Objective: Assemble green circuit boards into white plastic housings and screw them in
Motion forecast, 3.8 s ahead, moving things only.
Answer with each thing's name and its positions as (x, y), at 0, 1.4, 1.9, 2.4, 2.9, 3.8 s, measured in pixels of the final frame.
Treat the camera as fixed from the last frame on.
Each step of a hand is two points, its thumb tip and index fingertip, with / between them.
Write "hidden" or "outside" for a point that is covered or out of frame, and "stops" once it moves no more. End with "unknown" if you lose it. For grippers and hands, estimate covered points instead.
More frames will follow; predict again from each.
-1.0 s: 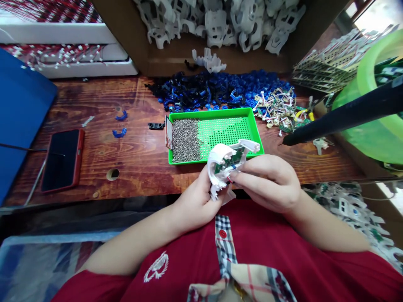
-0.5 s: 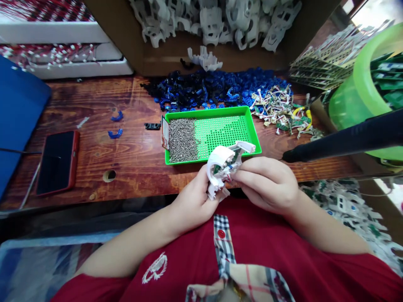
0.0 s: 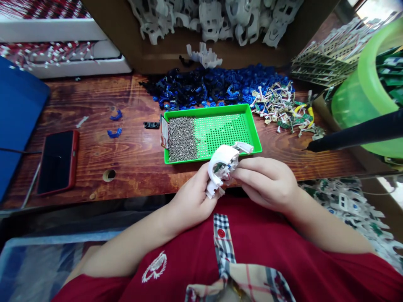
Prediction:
white plastic housing with fitted circuit boards: (224, 165) (229, 170) (229, 170) (229, 169) (230, 172) (231, 173)
left hand: (218, 190)/(223, 167) (220, 193)/(231, 172) (220, 194)/(231, 173) (220, 194)/(230, 168) (223, 195)/(232, 172) (226, 198)/(231, 179)
right hand: (238, 179)/(233, 175) (243, 183)/(236, 182) (239, 181)/(234, 179) (242, 185)/(234, 180) (241, 187)/(236, 183) (241, 184)/(238, 182)

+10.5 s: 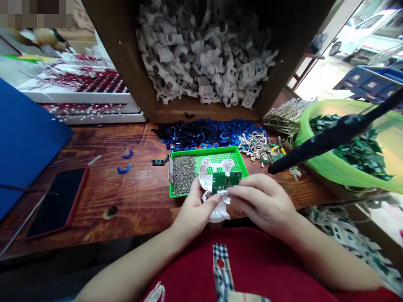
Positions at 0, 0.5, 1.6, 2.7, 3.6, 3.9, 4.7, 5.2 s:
white plastic housing: (217, 190) (213, 192) (203, 200) (194, 192) (196, 193) stops
large green circuit board: (226, 180) (213, 178) (204, 181) (192, 177) (195, 177) stops
small blue plastic button: hidden hidden hidden (195, 199) (198, 202) stops
left hand: (223, 193)/(215, 176) (219, 200)/(210, 182) (205, 184)/(204, 178) (192, 208)/(191, 174) (206, 210)/(191, 174) (200, 211)/(194, 177) (198, 219)/(196, 180) (202, 219)/(195, 178)
right hand: (241, 201)/(233, 194) (219, 190)/(217, 188) (218, 174)/(216, 173) (205, 204)/(197, 198) (204, 206)/(202, 201) (207, 210)/(202, 201) (205, 210)/(198, 201) (206, 210)/(203, 208)

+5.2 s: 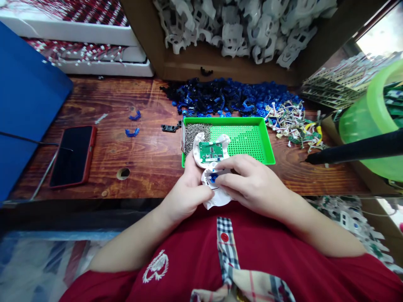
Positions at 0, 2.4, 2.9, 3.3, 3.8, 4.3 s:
white plastic housing: (212, 168) hidden hidden hidden (240, 143) (235, 141)
large green circuit board: (211, 151) hidden hidden hidden (239, 132) (234, 131)
small blue plastic button: (213, 177) hidden hidden hidden (238, 152) (234, 149)

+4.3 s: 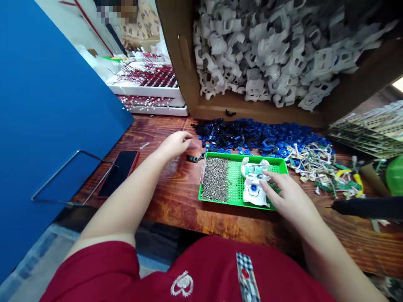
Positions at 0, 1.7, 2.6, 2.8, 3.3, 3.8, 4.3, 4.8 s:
black and blue curved plastic piece: hidden (277, 218) (244, 209) (244, 209) (243, 208) (248, 212) (247, 217) (257, 227)
small green circuit board with wire: hidden outside (279, 230) (276, 230) (275, 231) (283, 202) (287, 196) (279, 202)
left hand: (190, 143)/(193, 141) (260, 224)/(303, 255) (252, 228)/(265, 222) (254, 228)/(264, 222) (254, 227)/(265, 223) (254, 235)/(256, 199) (248, 226)/(260, 211) (256, 243)/(263, 244)
right hand: (263, 184)/(263, 174) (381, 288)/(400, 290) (283, 240)/(288, 233) (281, 240)/(283, 230) (281, 241)/(283, 233) (288, 218)/(294, 206) (291, 211)/(298, 199) (284, 216)/(288, 204)

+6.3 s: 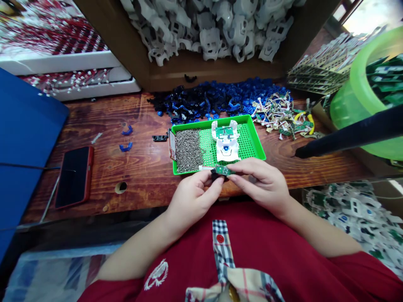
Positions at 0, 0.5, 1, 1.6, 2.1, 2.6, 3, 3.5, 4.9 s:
white plastic housing: (226, 141) (226, 141) (226, 141) (224, 143) (224, 142) (220, 148) (207, 161) (206, 163) (200, 163)
large green circuit board: (225, 131) (225, 131) (225, 131) (223, 133) (225, 133) (223, 132) (205, 144) (202, 145) (196, 145)
small blue plastic button: (226, 148) (226, 148) (226, 148) (224, 150) (222, 149) (215, 158) (207, 171) (205, 175) hidden
black and blue curved plastic piece: (219, 174) (218, 172) (217, 167) (232, 123) (236, 134) (244, 157) (234, 156) (213, 174) (202, 178)
small green circuit board with wire: (222, 170) (221, 168) (217, 163) (233, 121) (236, 131) (246, 153) (241, 151) (214, 170) (203, 176)
left hand: (225, 180)/(226, 183) (222, 179)/(226, 182) (218, 166)/(225, 164) (219, 157)/(216, 146) (223, 147)/(220, 137) (218, 164)/(216, 148) (213, 180)/(210, 157) (210, 182)/(203, 154) (204, 180)/(197, 155)
right hand: (233, 180)/(228, 171) (231, 178)/(224, 169) (221, 183)/(221, 164) (235, 132)/(238, 124) (239, 143)/(239, 133) (249, 172)/(245, 149) (238, 171)/(242, 148) (226, 183)/(215, 167) (227, 184)/(222, 161)

